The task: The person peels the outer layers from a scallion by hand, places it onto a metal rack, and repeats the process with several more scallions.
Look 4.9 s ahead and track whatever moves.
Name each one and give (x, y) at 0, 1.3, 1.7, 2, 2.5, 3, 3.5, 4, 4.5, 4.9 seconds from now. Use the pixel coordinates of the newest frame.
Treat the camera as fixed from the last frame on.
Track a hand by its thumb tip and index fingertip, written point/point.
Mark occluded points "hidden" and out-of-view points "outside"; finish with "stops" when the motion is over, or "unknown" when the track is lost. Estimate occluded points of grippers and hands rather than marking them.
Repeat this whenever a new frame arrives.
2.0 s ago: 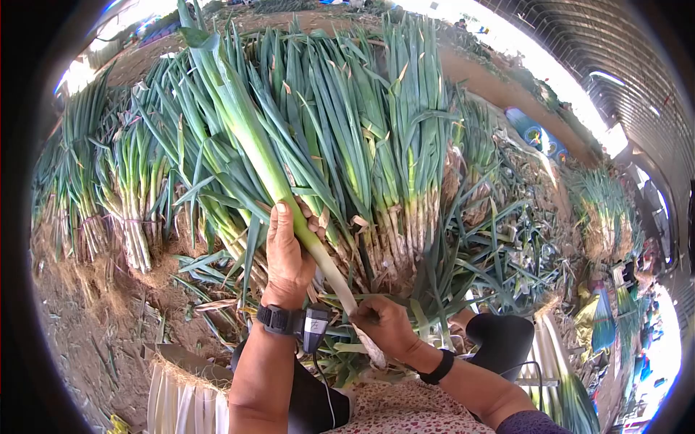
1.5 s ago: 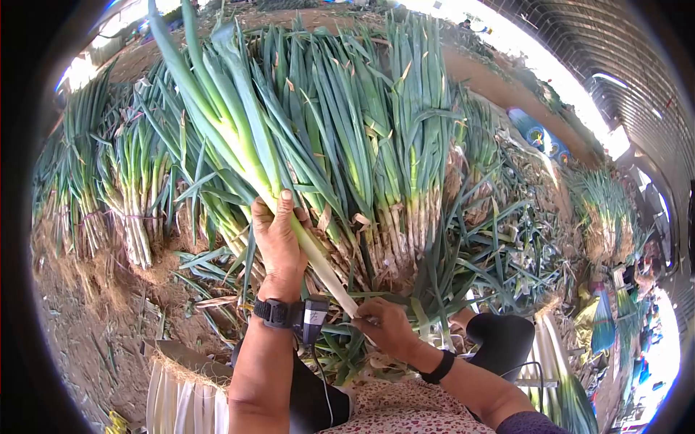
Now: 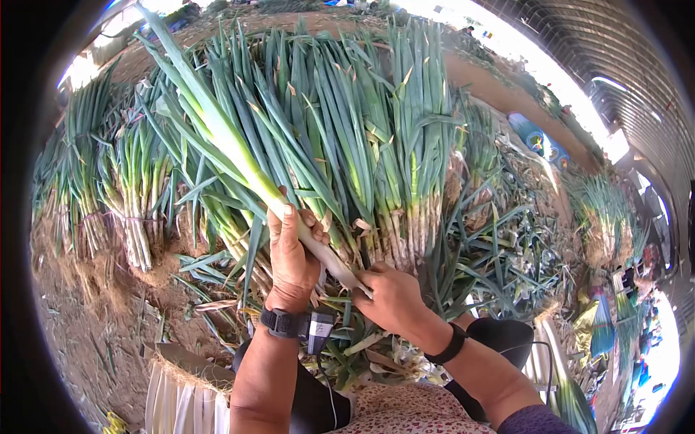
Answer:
long scallion with green leaves: (269, 195) (222, 203) (223, 209) (229, 206) (240, 208) (222, 208) (227, 207) (224, 209) (221, 220) (227, 213)
left hand: (290, 206)/(286, 187) (206, 203)/(241, 186) (210, 212)/(246, 207) (220, 214)/(253, 211) (231, 217)/(264, 218) (211, 216)/(239, 212) (217, 204)/(239, 199) (219, 197)/(240, 197) (209, 199)/(229, 204) (220, 196)/(238, 206)
right hand: (361, 290)/(360, 279) (377, 343)/(368, 329) (371, 351)/(363, 344) (374, 351)/(366, 343) (373, 345)/(368, 341) (387, 333)/(370, 337) (395, 351)/(389, 347) (405, 332)/(398, 331) (431, 333)/(431, 311) (392, 342)/(393, 321)

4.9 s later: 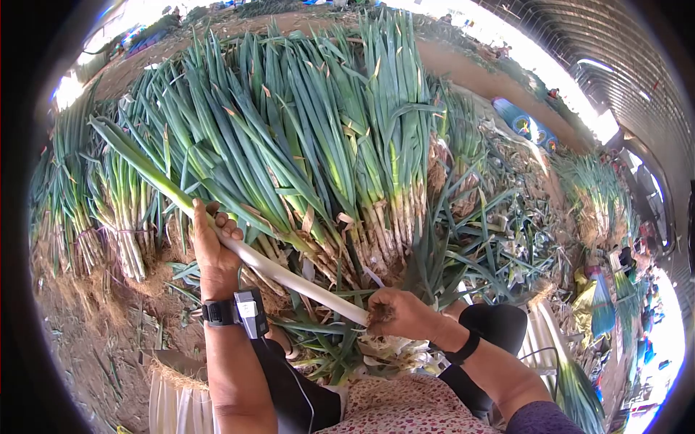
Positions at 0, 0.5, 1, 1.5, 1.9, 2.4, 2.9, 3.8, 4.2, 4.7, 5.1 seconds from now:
long scallion with green leaves: (200, 214) (206, 223) (206, 254) (94, 404) hidden outside outside hidden hidden hidden hidden
long scallion with green leaves: (305, 212) (305, 212) (305, 212) (305, 212) (305, 212) (305, 212) (305, 212) (304, 208) (335, 179) (337, 207) (317, 207)
left hand: (196, 200)/(214, 208) (204, 203)/(217, 215) (198, 230)/(214, 232) (100, 363)/(96, 364) unknown
right hand: (372, 332)/(372, 311) (372, 330)/(377, 319) (412, 313)/(408, 292) (440, 276)/(435, 279) (433, 299)/(428, 295) (432, 305)/(429, 302) (407, 301)/(407, 296) (315, 231)/(319, 225) (347, 238)/(337, 233) (366, 270)/(362, 263) (368, 309)/(369, 289)

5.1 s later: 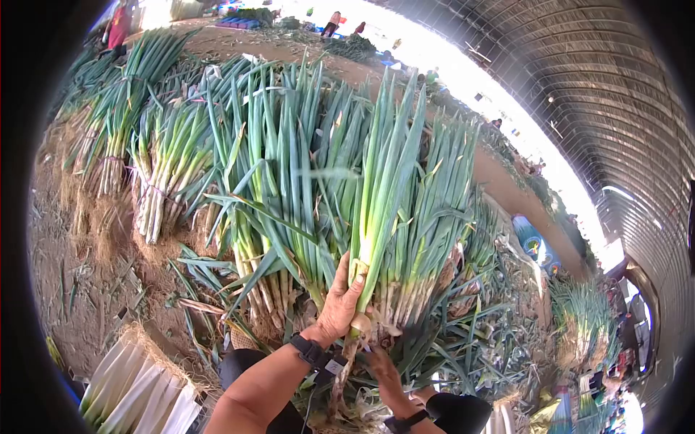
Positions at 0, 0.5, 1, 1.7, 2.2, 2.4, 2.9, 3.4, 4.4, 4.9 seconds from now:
long scallion with green leaves: (362, 271) (384, 283) (386, 283) (387, 292) (360, 286) (359, 286) (368, 284) (365, 277) (374, 292) (377, 285)
left hand: (363, 278)/(350, 254) (307, 239)/(308, 235) (378, 292)/(382, 277) (362, 277)/(363, 276) (372, 281)/(363, 269) (371, 283)/(375, 285) (375, 281)/(383, 280) (377, 294)/(384, 289) (402, 312)/(409, 312) (375, 276)/(393, 276)
right hand: (370, 367)/(374, 352) (367, 357)/(369, 350) (370, 359)/(375, 348) (377, 365)/(386, 358) (357, 358)/(375, 336) (362, 352)/(378, 330) (366, 353)/(368, 344) (380, 332)/(386, 316) (366, 356)/(368, 354) (381, 344)/(396, 321)

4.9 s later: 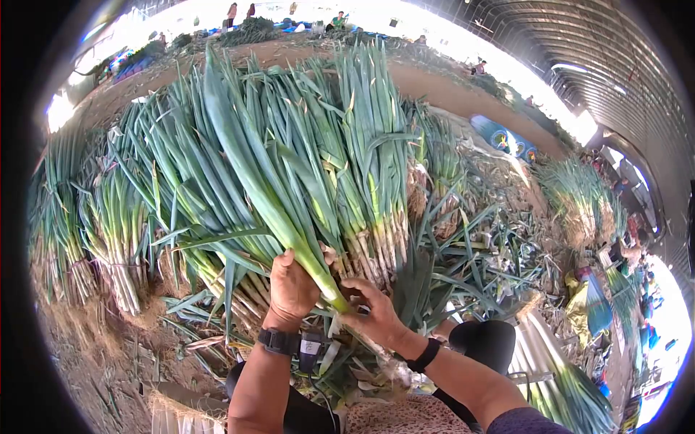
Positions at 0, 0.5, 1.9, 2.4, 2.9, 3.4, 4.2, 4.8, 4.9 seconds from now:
long scallion with green leaves: (304, 255) (298, 253) (314, 251) (307, 254) (254, 242) (290, 250) (299, 251) (280, 241) (266, 236)
left hand: (289, 249)/(315, 239) (296, 247)/(300, 246) (308, 255)/(323, 249) (314, 249)/(324, 256) (266, 239)/(274, 234) (290, 243)/(297, 236) (306, 248)/(310, 238) (294, 240)/(311, 238) (276, 233)/(293, 232)
right hand: (342, 313)/(347, 283) (335, 311)/(341, 296) (348, 301)/(357, 282) (342, 309)/(341, 284) (414, 375)/(412, 370) (344, 321)/(338, 324) (358, 318)/(352, 322) (370, 321)/(368, 325) (362, 333)/(370, 326)

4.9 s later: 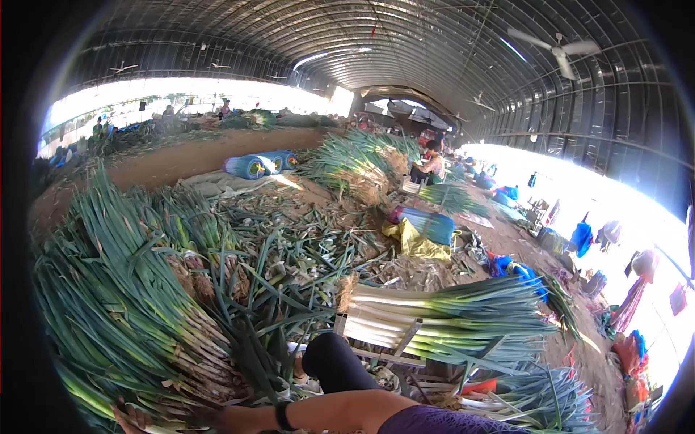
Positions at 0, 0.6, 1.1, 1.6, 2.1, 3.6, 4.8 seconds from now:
right hand: (227, 429)/(226, 421) (233, 428)/(219, 419) outside outside outside (235, 427)/(233, 427) (246, 394)/(254, 399)

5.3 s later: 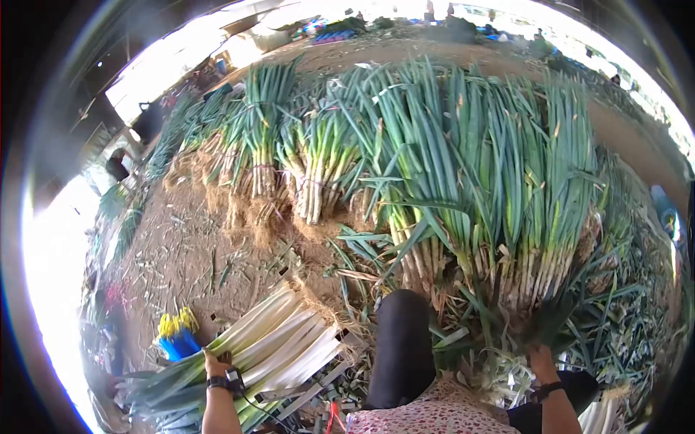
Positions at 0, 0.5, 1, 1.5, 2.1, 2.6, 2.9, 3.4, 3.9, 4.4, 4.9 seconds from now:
long scallion with green leaves: hidden hidden (559, 232) (557, 226) (550, 211) (533, 257) (532, 248) (530, 234) (515, 221) (523, 227) (515, 220)
left hand: (200, 345)/(216, 345) (225, 328)/(232, 338) (472, 229)/(474, 234) (489, 233)/(492, 239) (516, 221)/(517, 225) (520, 254)/(517, 246) (518, 261)/(515, 244) (520, 240)/(528, 245) (509, 229)/(511, 232) (518, 239)/(521, 237) (502, 219)/(511, 227)
right hand: (528, 346)/(526, 349) (527, 346)/(525, 344) (538, 308)/(535, 308) (545, 243)/(553, 245) (540, 239)/(533, 236) (520, 316)/(527, 309) (524, 313)/(545, 299) (508, 286)/(518, 278) (527, 349)/(540, 345) (506, 272)/(514, 262) (551, 305)/(560, 305)

